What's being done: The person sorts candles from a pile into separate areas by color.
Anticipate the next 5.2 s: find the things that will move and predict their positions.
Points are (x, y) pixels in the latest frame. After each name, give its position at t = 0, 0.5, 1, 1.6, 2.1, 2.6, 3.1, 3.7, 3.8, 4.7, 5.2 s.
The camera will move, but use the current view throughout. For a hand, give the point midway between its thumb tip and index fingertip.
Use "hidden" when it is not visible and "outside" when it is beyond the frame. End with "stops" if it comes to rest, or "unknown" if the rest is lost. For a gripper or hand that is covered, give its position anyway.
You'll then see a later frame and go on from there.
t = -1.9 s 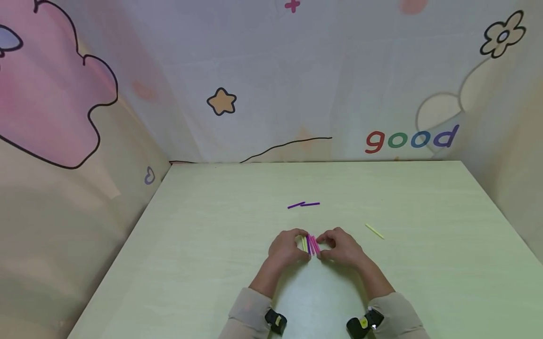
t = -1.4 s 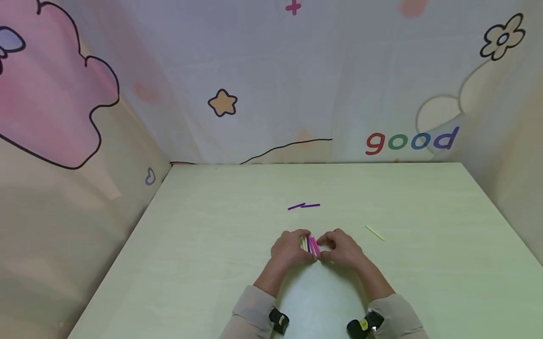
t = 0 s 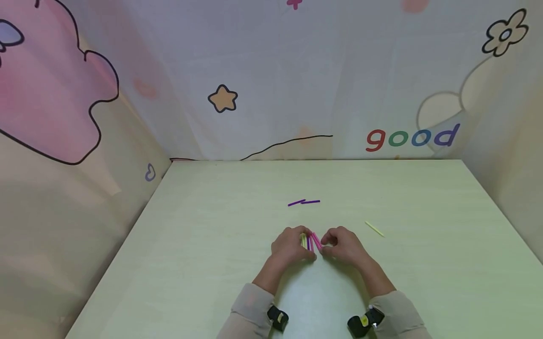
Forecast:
pink candle: (311, 243) (312, 248) (312, 250) (313, 255) (312, 258) (312, 254) (304, 248) (284, 237) (281, 236) (266, 227) (256, 224)
left hand: (313, 240) (313, 245) (313, 247) (314, 252) (313, 254) (312, 250) (305, 243) (287, 232) (284, 231) (269, 224) (262, 221)

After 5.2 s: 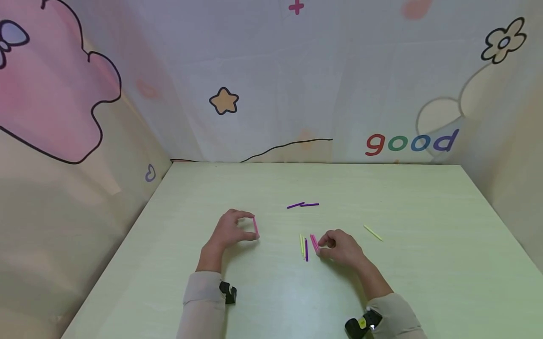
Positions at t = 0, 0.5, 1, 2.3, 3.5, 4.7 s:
left hand: (261, 223) (256, 222) (254, 224) (281, 230) (303, 237) (303, 240)

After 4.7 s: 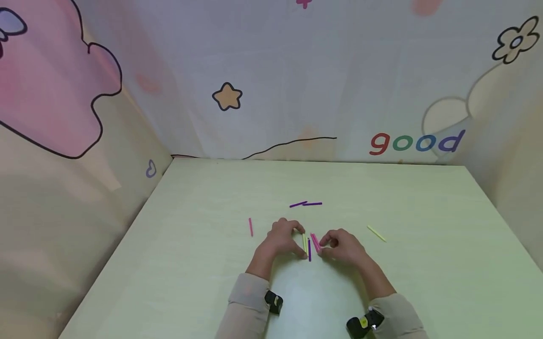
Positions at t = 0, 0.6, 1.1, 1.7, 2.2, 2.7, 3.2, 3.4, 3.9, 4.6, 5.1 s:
yellow candle: (304, 243) (304, 243) (304, 243) (304, 243) (304, 243) (304, 243) (303, 244) (303, 245) (300, 247) (302, 255) (306, 256)

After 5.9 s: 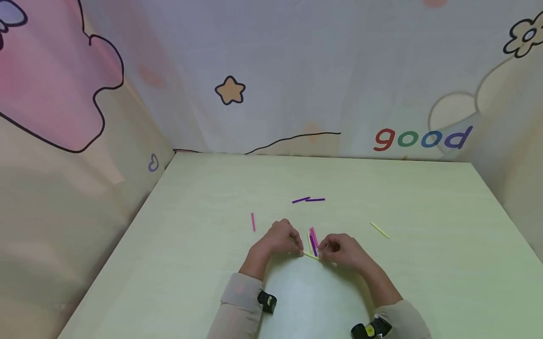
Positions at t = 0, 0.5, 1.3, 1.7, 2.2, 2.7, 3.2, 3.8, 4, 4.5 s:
yellow candle: (311, 256) (314, 258) (312, 257) (315, 262) (328, 259) (342, 255) (356, 251) (371, 248) (373, 247) (384, 244)
right hand: (322, 248) (320, 252) (322, 252) (324, 255) (337, 254) (349, 252) (361, 249) (375, 247) (378, 247) (387, 244)

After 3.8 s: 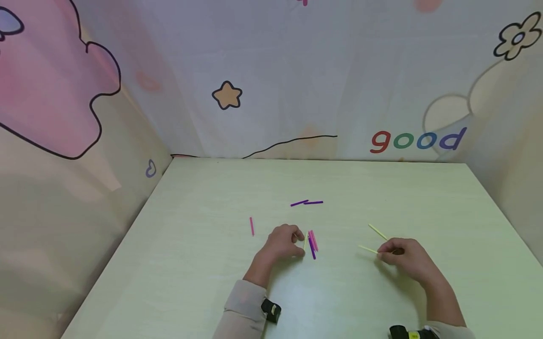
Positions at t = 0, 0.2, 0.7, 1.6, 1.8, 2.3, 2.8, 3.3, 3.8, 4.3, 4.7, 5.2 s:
yellow candle: (369, 250) (372, 249) (382, 246) (385, 240) stops
right hand: (373, 249) (376, 248) (385, 245) (390, 239) (390, 238) (389, 240) (388, 240) (378, 234) (364, 236) (351, 237) (339, 237) (331, 239)

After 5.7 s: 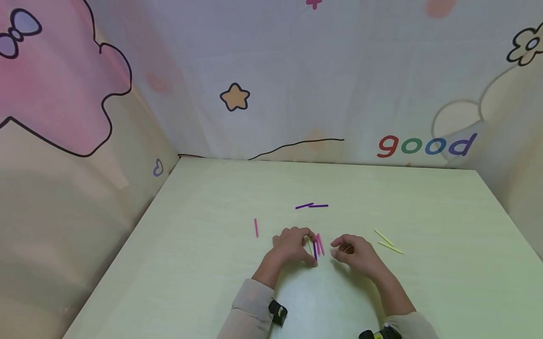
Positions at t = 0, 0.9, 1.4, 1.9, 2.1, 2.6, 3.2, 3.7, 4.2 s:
right hand: (331, 244) (328, 246) (326, 242) (324, 241) (324, 245) (324, 252) (328, 259) (331, 256) (334, 253)

